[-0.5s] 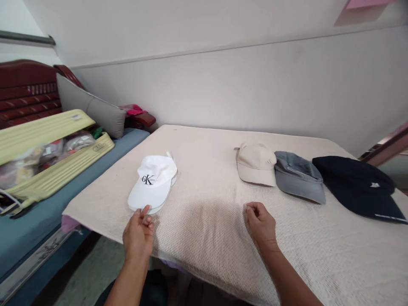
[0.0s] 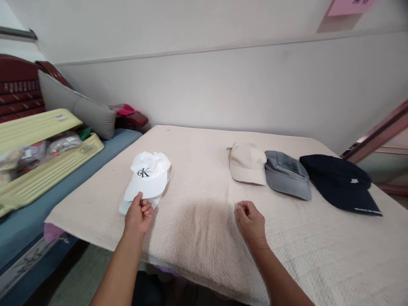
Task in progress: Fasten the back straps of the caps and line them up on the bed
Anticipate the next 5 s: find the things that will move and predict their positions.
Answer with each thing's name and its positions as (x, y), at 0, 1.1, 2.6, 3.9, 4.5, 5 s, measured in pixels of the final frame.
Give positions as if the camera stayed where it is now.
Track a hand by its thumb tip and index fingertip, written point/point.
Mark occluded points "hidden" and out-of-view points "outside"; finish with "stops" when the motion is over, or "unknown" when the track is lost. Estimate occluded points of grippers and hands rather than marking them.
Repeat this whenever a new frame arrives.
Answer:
white cap with CK logo: (149, 174) (256, 243) (273, 279) (276, 283) (278, 287) (278, 288)
left hand: (145, 194)/(141, 199) (215, 203)/(223, 204) (244, 219)/(242, 216) (252, 224)/(249, 225) (254, 226)/(253, 229) (254, 230)/(250, 221)
right hand: (239, 206)/(238, 207) (284, 246)/(266, 224) (283, 214)/(281, 226) (271, 232)/(265, 235) (265, 229)/(260, 231) (258, 229)/(256, 227)

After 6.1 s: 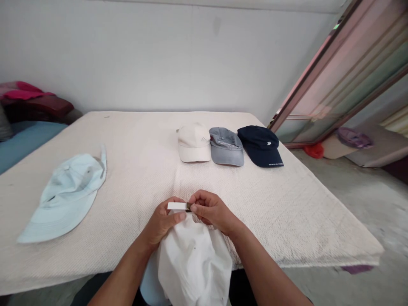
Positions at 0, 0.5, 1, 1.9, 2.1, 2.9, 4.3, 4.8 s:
white cap with CK logo: (194, 262) (193, 262) (193, 262) (203, 246) (186, 235) (278, 199) (287, 209) (287, 209)
pale blue cap with polo logo: (66, 195) (66, 195) (66, 195) (66, 195) (66, 195) (66, 195) (66, 195) (98, 187)
left hand: (186, 214)/(185, 205) (186, 210)/(181, 210) (184, 208)/(180, 208) (179, 203)/(188, 200) (157, 186)/(174, 186) (191, 193)/(199, 191) (2, 256)/(1, 254) (97, 222)/(95, 206)
right hand: (191, 207)/(191, 206) (187, 213)/(188, 210) (191, 204)/(191, 204) (219, 182)/(218, 182) (221, 191)/(212, 194) (311, 209)/(299, 194) (153, 218)/(146, 220) (146, 210)/(145, 215)

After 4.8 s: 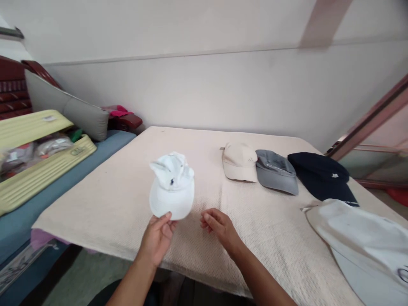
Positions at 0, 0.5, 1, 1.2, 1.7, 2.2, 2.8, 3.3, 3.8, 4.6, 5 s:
pale blue cap with polo logo: (172, 184) (241, 235) (235, 242) (246, 266) (245, 267) (251, 270) (250, 272) (252, 274) (251, 276) stops
left hand: (170, 212)/(167, 200) (212, 244)/(228, 235) (213, 235)/(212, 229) (221, 255)/(225, 233) (230, 218)/(231, 214) (237, 217)/(239, 221) (234, 218)/(237, 216) (235, 217)/(234, 220) (237, 219)/(235, 224) (238, 219)/(237, 220) (239, 223)/(238, 225)
right hand: (206, 214)/(202, 218) (263, 210)/(252, 207) (273, 252)/(252, 236) (283, 230)/(265, 224) (265, 211)/(252, 218) (268, 207)/(262, 210) (269, 210)/(271, 215) (260, 214)/(263, 221) (256, 217)/(259, 223) (257, 224)/(256, 225) (254, 223)/(254, 228)

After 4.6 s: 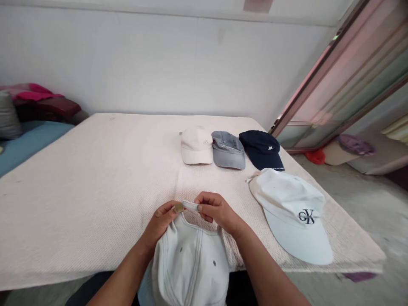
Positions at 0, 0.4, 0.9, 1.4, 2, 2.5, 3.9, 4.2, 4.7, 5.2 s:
pale blue cap with polo logo: (189, 262) (188, 264) (188, 266) (189, 267) (188, 267) (188, 268) (183, 267) (185, 268) stops
left hand: (181, 207)/(183, 208) (181, 211)/(182, 213) (182, 214)/(182, 216) (181, 214)/(181, 219) (181, 217)/(181, 218) (181, 214)/(180, 222) (180, 218)/(177, 220) (183, 221)/(178, 219) (186, 226)/(181, 222) (186, 221)/(187, 220)
right hand: (198, 208)/(197, 208) (194, 208)/(195, 213) (190, 210)/(195, 217) (190, 213)/(193, 220) (188, 211)/(190, 219) (188, 217)/(191, 224) (188, 211)/(188, 214) (191, 217)/(195, 221) (188, 220)/(187, 216) (185, 217)/(186, 214)

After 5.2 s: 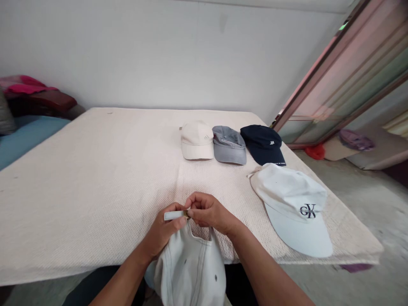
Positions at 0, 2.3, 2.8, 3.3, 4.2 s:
pale blue cap with polo logo: (189, 265) (227, 199) (217, 208) stops
left hand: (187, 217)/(188, 215) (206, 193)/(205, 188) (185, 222)/(179, 211) unknown
right hand: (187, 212)/(187, 209) (243, 178)/(239, 174) (252, 191)/(252, 186) unknown

